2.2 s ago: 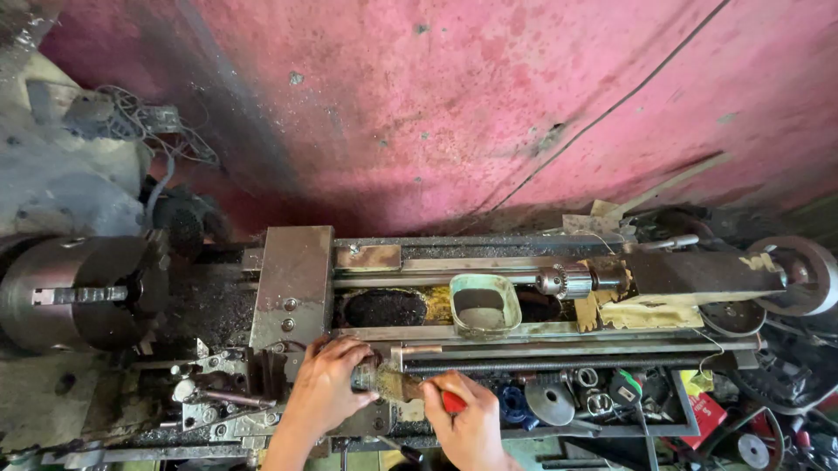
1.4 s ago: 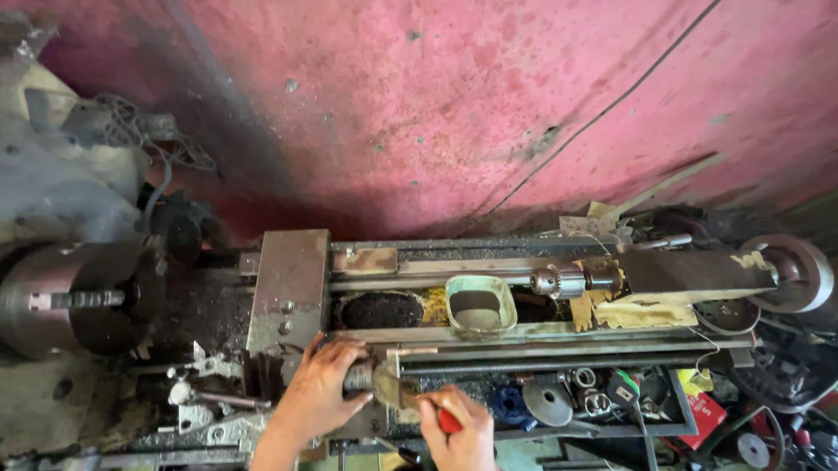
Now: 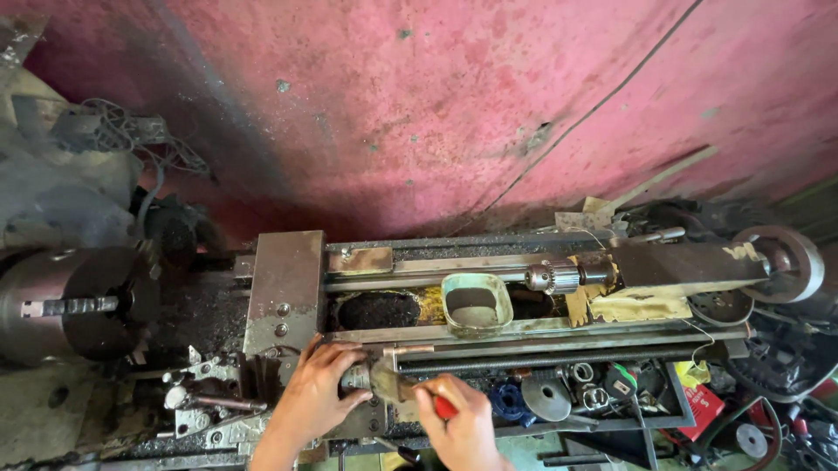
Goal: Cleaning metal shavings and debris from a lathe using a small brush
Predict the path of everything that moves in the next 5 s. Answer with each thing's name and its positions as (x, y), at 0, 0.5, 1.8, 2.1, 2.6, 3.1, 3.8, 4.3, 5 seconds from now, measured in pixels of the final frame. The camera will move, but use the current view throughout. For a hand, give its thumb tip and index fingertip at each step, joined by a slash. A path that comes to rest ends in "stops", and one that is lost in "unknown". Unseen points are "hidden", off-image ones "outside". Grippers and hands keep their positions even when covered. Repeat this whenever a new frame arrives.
small red-handled brush: (412, 391) (416, 382) (409, 406) (405, 388) (408, 377) (409, 380) (405, 414) (402, 377) (410, 383)
right hand: (421, 392)/(424, 400) (425, 380)/(423, 379) (420, 401)/(418, 404) (412, 389)/(410, 391) (413, 380)/(411, 374) (418, 376)/(414, 374) (409, 412)/(410, 412) (405, 383)/(402, 375) (415, 374)/(419, 385)

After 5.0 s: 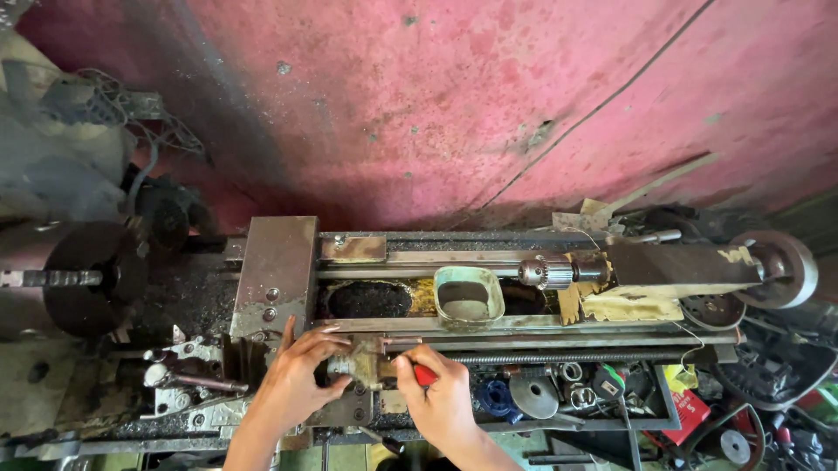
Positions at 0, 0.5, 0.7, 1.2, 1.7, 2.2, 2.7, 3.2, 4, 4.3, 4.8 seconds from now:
small red-handled brush: (395, 369) (393, 367) (394, 368) (396, 379) (393, 354) (384, 386) (386, 386) (389, 338) (388, 356) (388, 355) (385, 388)
right hand: (401, 360)/(405, 372) (394, 358)/(395, 363) (392, 370)/(391, 366) (403, 364)/(400, 376) (401, 349)/(400, 351) (383, 376)/(387, 380) (389, 374)/(389, 384) (393, 323)/(393, 336) (393, 336)/(399, 355) (391, 344)/(394, 355) (388, 378)/(390, 382)

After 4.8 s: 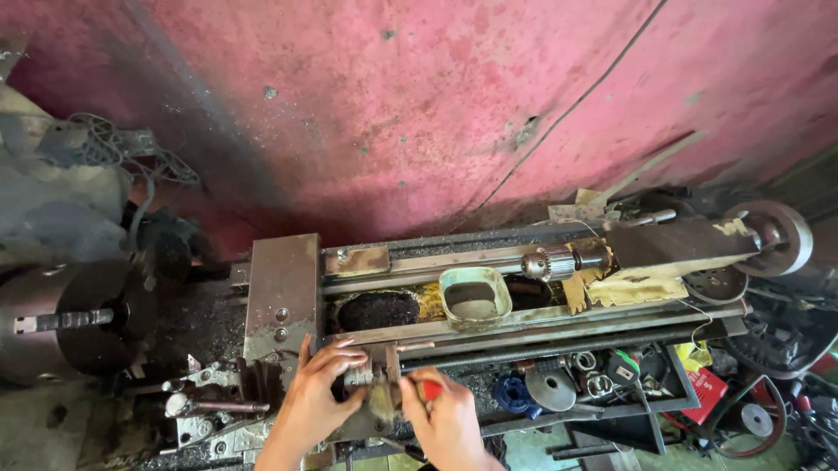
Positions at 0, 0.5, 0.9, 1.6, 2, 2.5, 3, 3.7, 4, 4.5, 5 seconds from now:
small red-handled brush: (403, 395) (404, 372) (414, 389) (419, 362) (413, 361) (410, 363) (400, 359) (397, 384) (390, 357) (386, 385) (396, 350)
left hand: (366, 392)/(366, 364) (368, 392)/(366, 361) (377, 406)/(366, 354) (365, 394)/(368, 356) (373, 393)/(369, 356) (375, 398)/(364, 356) (376, 394)/(369, 360) (367, 396)/(366, 352) stops
right hand: (406, 385)/(408, 389) (404, 368)/(413, 375) (418, 379)/(426, 395) (425, 351)/(426, 365) (417, 352)/(419, 359) (411, 360)/(421, 357) (402, 355)/(407, 351) (391, 369)/(405, 382) (384, 337)/(395, 352) (375, 382)/(388, 387) (393, 344)/(404, 347)

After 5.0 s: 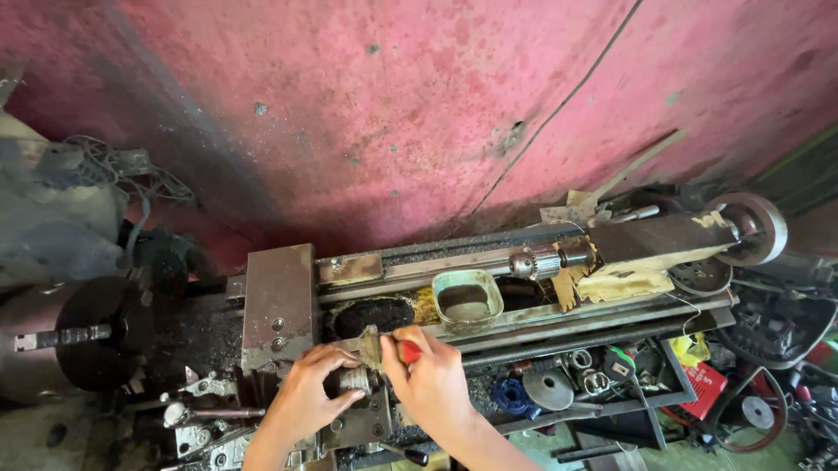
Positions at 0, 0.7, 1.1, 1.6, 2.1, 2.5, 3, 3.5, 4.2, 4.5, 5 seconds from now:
small red-handled brush: (389, 349) (387, 394) (385, 368) (392, 400) (388, 391) (387, 377) (396, 404) (387, 364) (392, 368) (391, 393) (395, 372)
right hand: (385, 343)/(397, 347) (382, 386)/(392, 395) (380, 362)/(392, 366) (384, 393)/(396, 398) (382, 393)/(395, 396) (381, 380)/(390, 374) (391, 400)/(406, 410) (384, 365)/(392, 362) (391, 367)/(396, 366) (387, 399)/(394, 399) (392, 374)/(399, 367)

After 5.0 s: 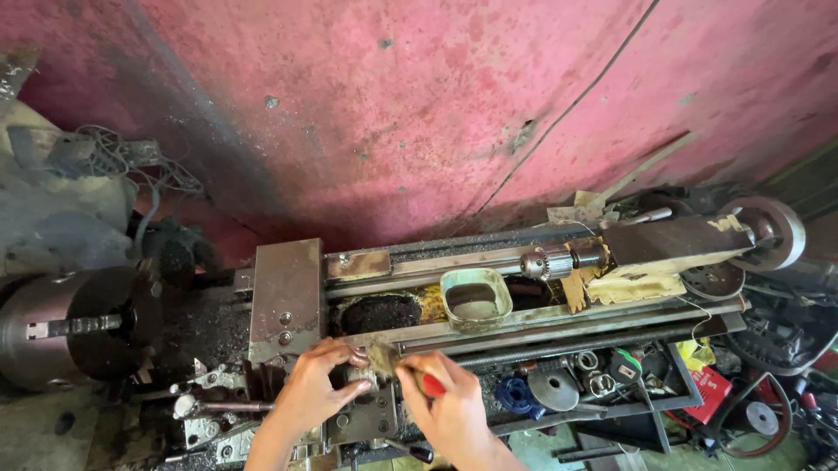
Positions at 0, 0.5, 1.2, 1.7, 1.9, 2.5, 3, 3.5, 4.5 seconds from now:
small red-handled brush: (405, 370) (407, 420) (413, 409) (395, 377) (402, 401) (409, 402) (412, 401) (413, 401) (408, 395)
right hand: (402, 373)/(409, 365) (400, 414)/(412, 419) (411, 406)/(422, 409) (389, 380)/(396, 372) (398, 409)/(405, 403) (404, 406)/(412, 400) (409, 402)/(414, 395) (411, 401)/(416, 394) (401, 392)/(413, 385)

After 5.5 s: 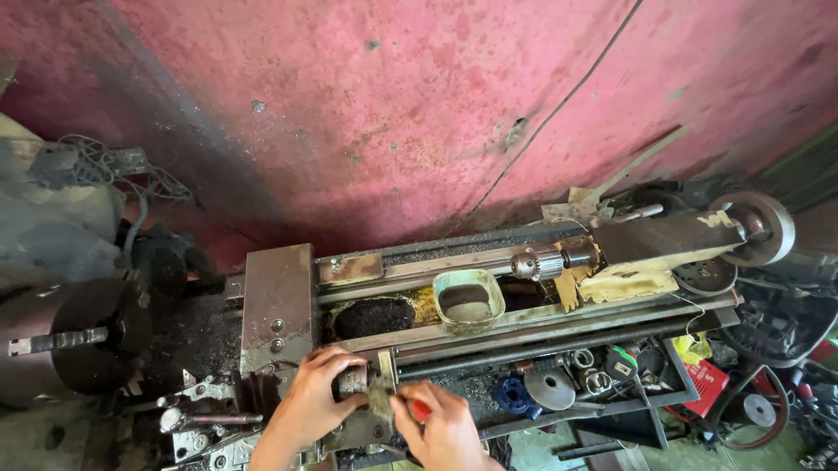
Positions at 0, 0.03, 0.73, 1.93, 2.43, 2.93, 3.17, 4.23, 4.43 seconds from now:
small red-handled brush: (398, 404) (398, 399) (408, 412) (401, 386) (407, 425) (408, 371) (416, 431) (460, 365) (479, 309)
right hand: (393, 402)/(404, 399) (394, 397)/(406, 397) (405, 411)/(409, 405) (394, 392)/(399, 379) (405, 421)/(414, 421) (410, 377)/(411, 367) (414, 424)/(423, 430) (466, 366)/(464, 354) (477, 315)/(481, 306)

